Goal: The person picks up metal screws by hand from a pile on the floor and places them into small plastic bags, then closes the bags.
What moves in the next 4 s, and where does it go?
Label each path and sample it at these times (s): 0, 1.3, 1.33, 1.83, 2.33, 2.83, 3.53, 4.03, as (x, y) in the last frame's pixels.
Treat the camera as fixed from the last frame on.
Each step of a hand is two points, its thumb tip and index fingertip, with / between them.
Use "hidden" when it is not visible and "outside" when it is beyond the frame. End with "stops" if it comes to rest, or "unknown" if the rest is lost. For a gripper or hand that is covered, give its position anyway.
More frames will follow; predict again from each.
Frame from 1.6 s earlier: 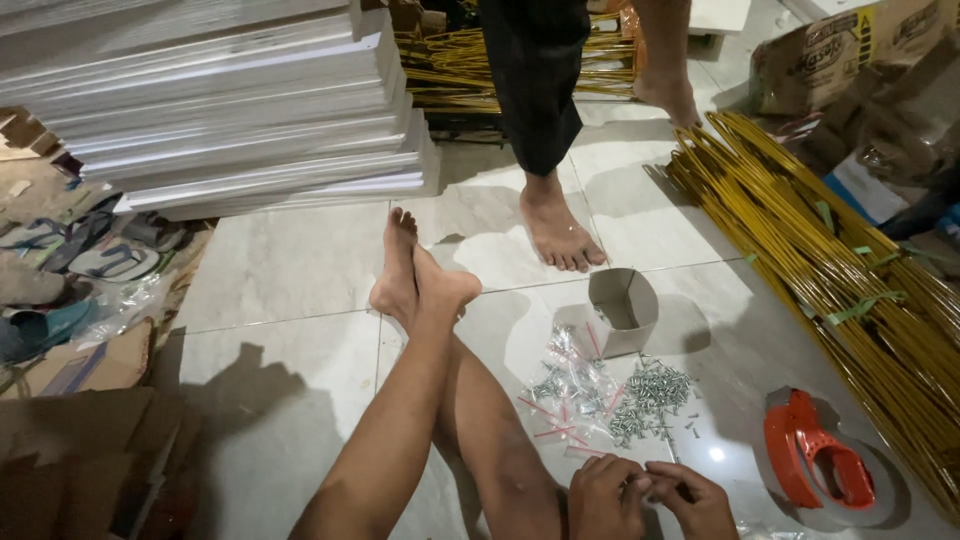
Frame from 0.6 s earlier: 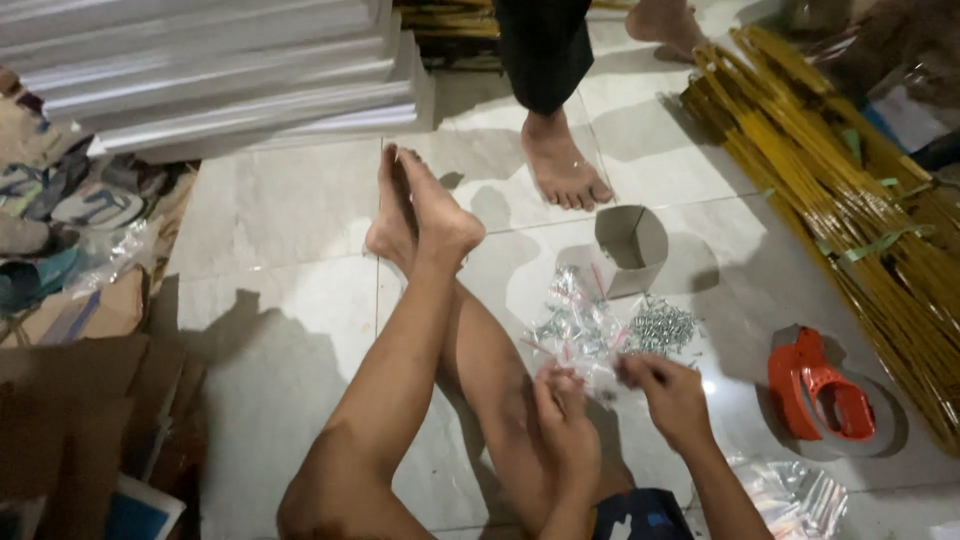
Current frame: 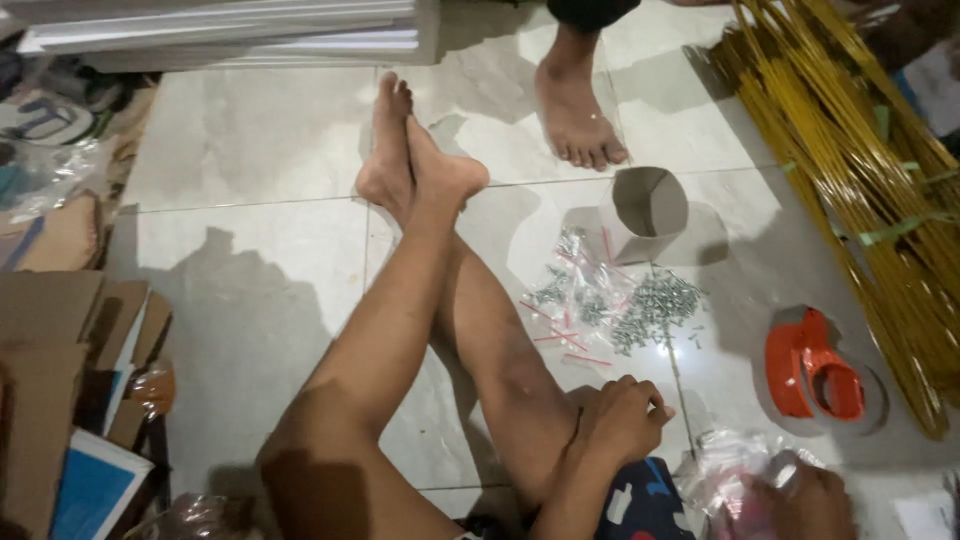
small clear zip bag: hidden (632, 361) (631, 356) (627, 359) (626, 371) (635, 359) (614, 365) (609, 366)
left hand: (666, 405)/(658, 414) (612, 351)/(615, 355) (606, 348)/(607, 352) (641, 369)/(629, 351) (627, 375)/(634, 370) (619, 370)/(617, 368) (639, 367)/(622, 346) (643, 364)/(617, 355)
right hand: (742, 474)/(787, 453) (647, 355)/(642, 347) (648, 356)/(644, 339) (632, 355)/(645, 345) (623, 368)/(626, 366) (642, 369)/(641, 351) (661, 333)/(685, 288) (661, 308)/(659, 300)

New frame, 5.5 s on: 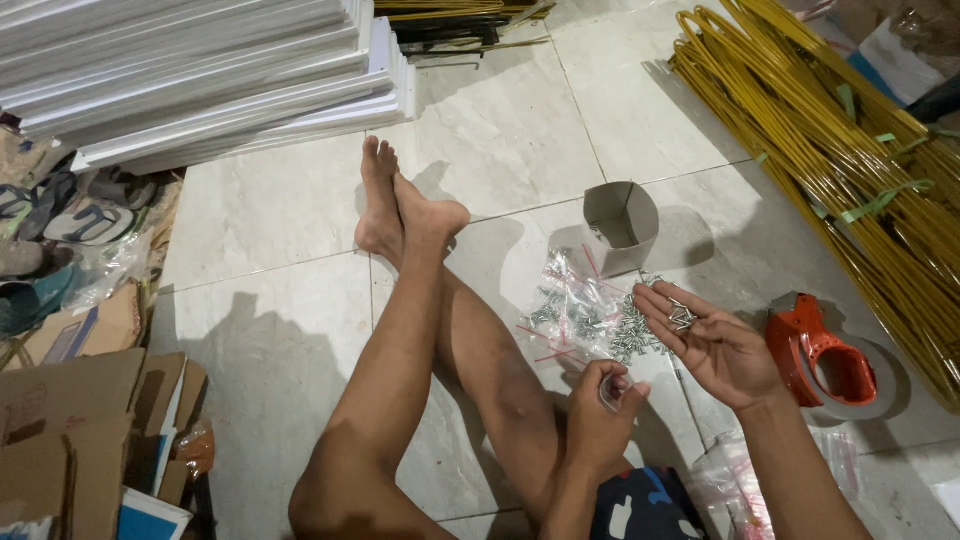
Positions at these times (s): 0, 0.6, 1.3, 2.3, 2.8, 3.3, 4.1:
handful of metal screws: (679, 315) (679, 314) (688, 319) hidden hidden hidden (737, 340)
right hand: (690, 332)/(654, 287) (683, 326)/(652, 287) (689, 314)/(664, 293) (690, 346)/(708, 325) (704, 339)/(704, 339) (727, 355)/(723, 352) (743, 339)/(734, 334)

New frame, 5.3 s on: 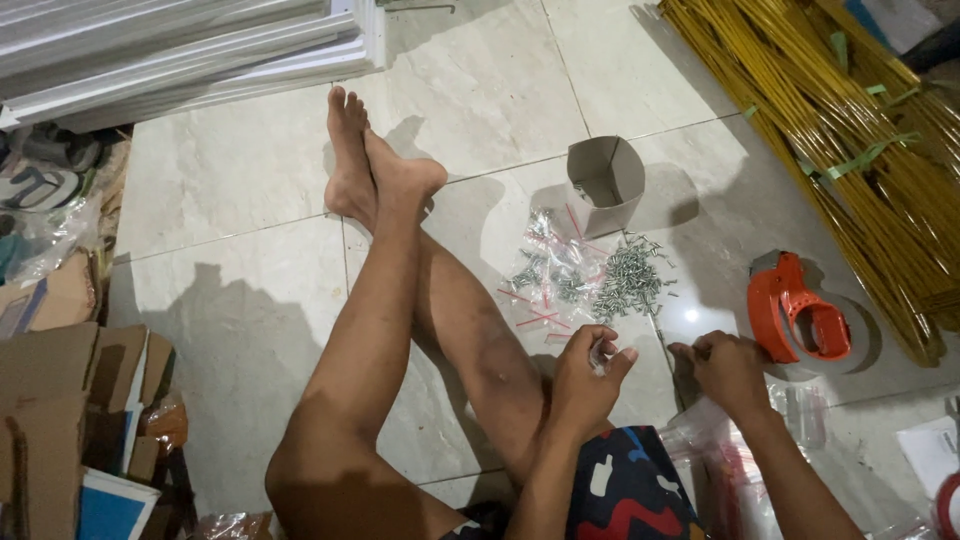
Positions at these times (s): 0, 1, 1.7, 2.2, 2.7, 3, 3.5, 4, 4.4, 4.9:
small clear zip bag: (600, 354) (603, 356) (611, 358) (608, 356) (603, 360) (604, 362) (616, 352) (619, 361) (629, 360) (587, 277)
handful of metal screws: hidden hidden (641, 340) (612, 352) (604, 363) (606, 378) (616, 367) (621, 371) (629, 365) (588, 285)
left hand: (632, 351)/(617, 342) (635, 351)/(619, 342) (634, 356)/(618, 345) (637, 360)/(621, 340) (639, 361)/(623, 342) (600, 337)/(615, 317) (608, 339)/(607, 337) (605, 338)/(604, 340) (610, 339)/(616, 347) (532, 331)/(512, 312)
right hand: (689, 350)/(696, 346) (671, 347)/(664, 333) (642, 342)/(632, 349) (620, 350)/(599, 346) (619, 357)/(584, 326) (628, 329)/(612, 295) (630, 338)/(624, 335) (624, 335)/(616, 333) (642, 335)/(625, 339) (610, 257)/(614, 255)

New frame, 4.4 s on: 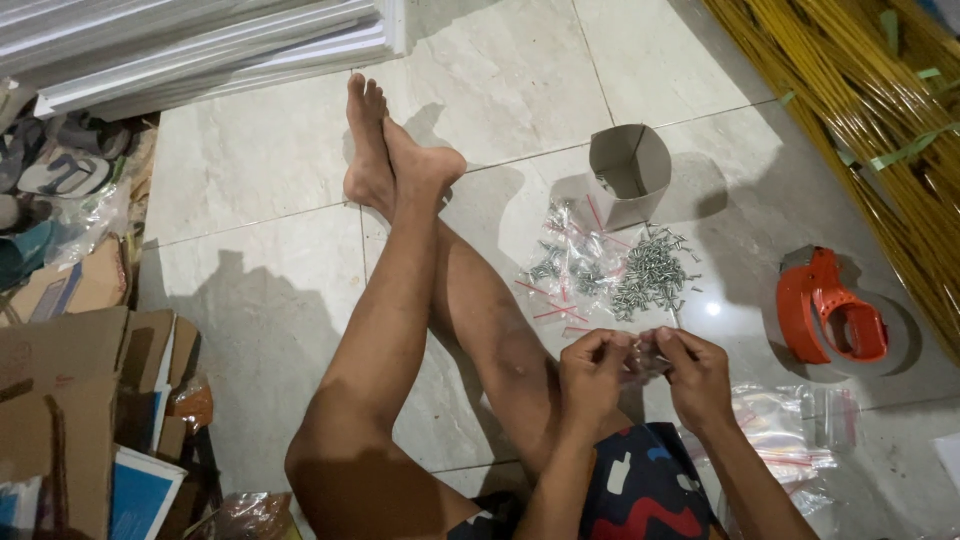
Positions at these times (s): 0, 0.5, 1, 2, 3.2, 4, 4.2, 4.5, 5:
small clear zip bag: (643, 355) (603, 269) (594, 266) hidden hidden hidden hidden hidden hidden
small clear zip bag: hidden hidden hidden (773, 418) (681, 386) (636, 358) (621, 363) (622, 365) (623, 354)
handful of metal screws: (643, 360) (604, 277) hidden hidden hidden hidden hidden hidden hidden
pile of zip bags filled with screws: (570, 267) (570, 267) (570, 267) (561, 259) (543, 281) stops
left hand: (624, 333)/(631, 341) (543, 323)/(524, 303) (630, 334)/(626, 328) (588, 315)/(554, 249) (679, 389)/(653, 335) (622, 333)/(621, 337) (616, 343)/(614, 354) (631, 343)/(618, 353) (620, 341)/(616, 351)
right hand: (657, 329)/(640, 333) (628, 248)/(631, 246) (771, 417)/(759, 407) (802, 399)/(798, 393) (688, 352)/(706, 374) (661, 359)/(670, 354) (611, 377)/(622, 347) (624, 364)/(622, 352) (634, 344)/(631, 342)

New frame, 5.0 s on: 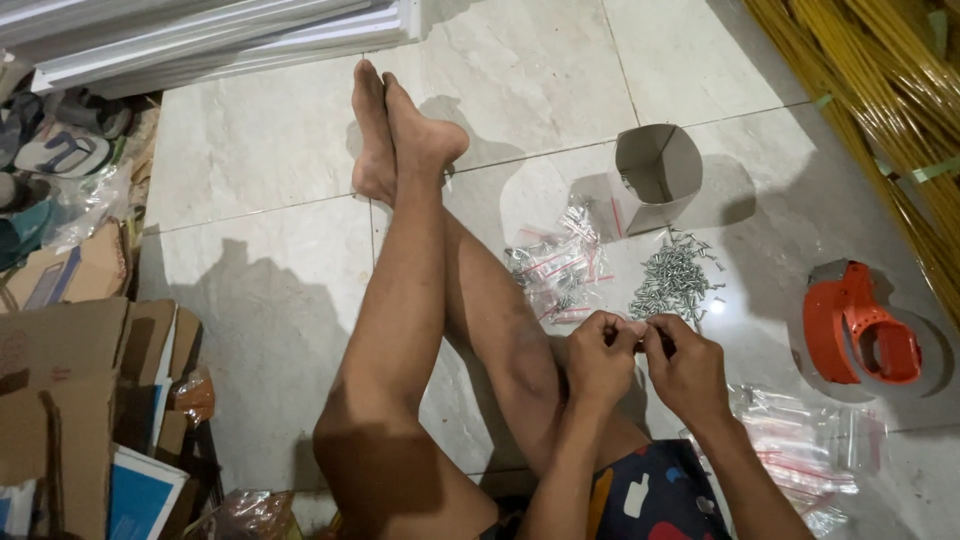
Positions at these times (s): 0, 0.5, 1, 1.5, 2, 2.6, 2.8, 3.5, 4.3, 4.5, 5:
left hand: (636, 326)/(630, 336) (631, 323)/(628, 327) (626, 333)/(623, 328) (662, 363)/(648, 305) (684, 357)/(644, 325) (654, 344)/(618, 314) (646, 340)/(621, 317) (644, 336)/(623, 319) stops
right hand: (649, 329)/(646, 327) (642, 329)/(638, 328) (643, 349)/(640, 319) (661, 328)/(659, 318) (691, 328)/(716, 266) (701, 301)/(700, 288) (719, 302)/(701, 292) (707, 338)/(678, 288) (701, 343)/(677, 289) (711, 329)/(681, 287) (709, 313)/(683, 287)

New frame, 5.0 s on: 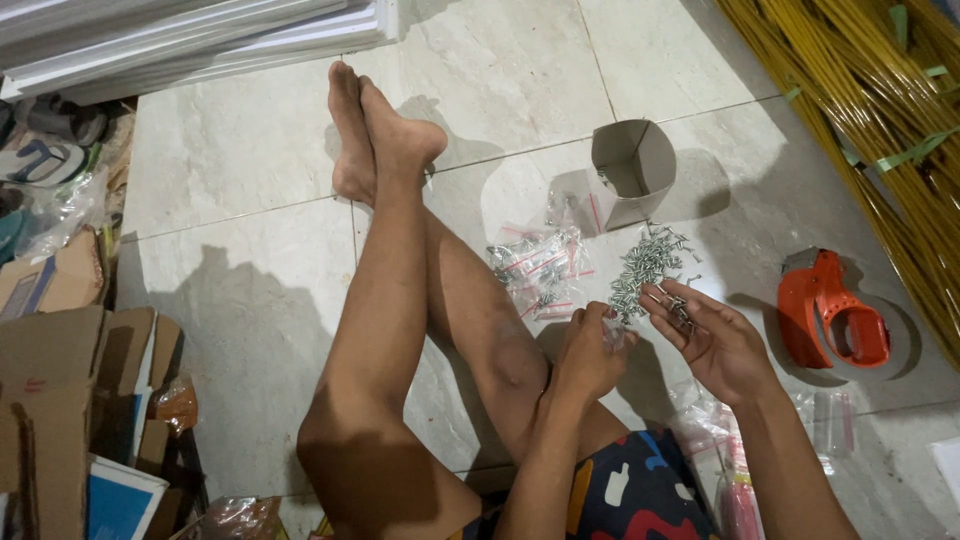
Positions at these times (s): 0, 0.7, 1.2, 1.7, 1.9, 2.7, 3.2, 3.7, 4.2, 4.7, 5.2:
small clear zip bag: (614, 332) (612, 327) (617, 330) (615, 329) (615, 330) (617, 324) (623, 316) (628, 326) (549, 260) stops
small clear zip bag: hidden hidden hidden hidden hidden hidden hidden hidden (705, 394) (701, 333) (656, 318)
handful of metal screws: (677, 309) (688, 314) (656, 305) (616, 319) (611, 327) (619, 333) (624, 324) (628, 335) hidden hidden hidden
left hand: (627, 338)/(612, 316) (631, 327)/(618, 313) (662, 340)/(628, 317) (648, 329)/(628, 310) (645, 334)/(631, 316) (622, 311)/(626, 286) (605, 305)/(608, 314) (629, 310)/(621, 315) (592, 282)/(541, 254) (672, 344)/(663, 298) (675, 349)/(637, 289)
right hand: (689, 307)/(663, 283) (687, 311)/(683, 305) (656, 313)/(636, 319) (620, 323)/(606, 324) (616, 319)/(597, 323) (638, 320)/(634, 313) (640, 307)/(637, 308) (644, 311)/(633, 309) (704, 409)/(703, 361) (716, 315)/(707, 310) (667, 294)/(682, 304)

